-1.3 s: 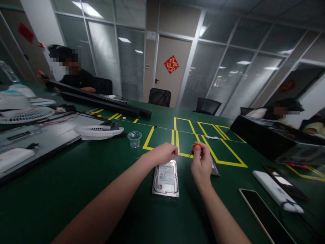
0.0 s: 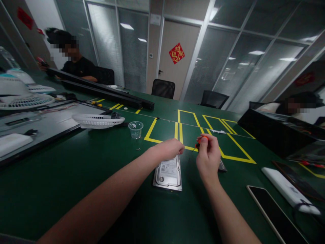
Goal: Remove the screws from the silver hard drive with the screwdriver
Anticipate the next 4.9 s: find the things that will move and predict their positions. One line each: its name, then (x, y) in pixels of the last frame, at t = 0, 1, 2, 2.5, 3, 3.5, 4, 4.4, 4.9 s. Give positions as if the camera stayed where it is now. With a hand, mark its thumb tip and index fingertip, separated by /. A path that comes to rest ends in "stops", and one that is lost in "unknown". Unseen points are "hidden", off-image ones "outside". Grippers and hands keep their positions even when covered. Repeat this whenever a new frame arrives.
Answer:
red and black screwdriver: (198, 144) (197, 144) (197, 145) (196, 145) (195, 145) (192, 146) (191, 146) (191, 145) (188, 139)
left hand: (178, 153)/(179, 156) (179, 152)/(179, 154) (179, 152)/(179, 155) (178, 152)/(179, 155) (178, 151)/(180, 155) (178, 152)/(180, 155) (178, 151)/(180, 155) (177, 142)/(179, 145) (165, 159)/(158, 146)
right hand: (204, 138)/(200, 136) (203, 138)/(200, 136) (203, 138)/(200, 136) (203, 138)/(200, 136) (204, 139)/(200, 136) (205, 139)/(199, 137) (204, 138)/(199, 137) (202, 137)/(198, 136) (195, 128)/(191, 128)

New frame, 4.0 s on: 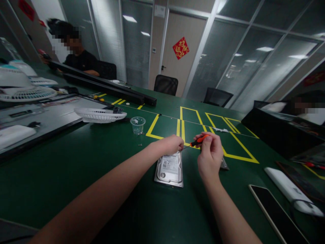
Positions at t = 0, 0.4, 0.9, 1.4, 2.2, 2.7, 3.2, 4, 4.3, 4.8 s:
red and black screwdriver: (194, 143) (194, 142) (191, 136) (189, 137) (191, 139) (190, 138) (193, 139) (190, 138) stops
left hand: (180, 148)/(181, 152) (179, 139)/(181, 141) (167, 155)/(160, 142) (168, 156)/(163, 143) (168, 160)/(165, 144) stops
right hand: (208, 135)/(202, 134) (206, 134)/(202, 133) (199, 125)/(194, 124) (199, 125)/(192, 126) (198, 125)/(195, 127) (195, 123)/(193, 126) (200, 123)/(198, 128) (199, 125)/(194, 125) (191, 129)/(195, 126) (195, 127)/(192, 125)

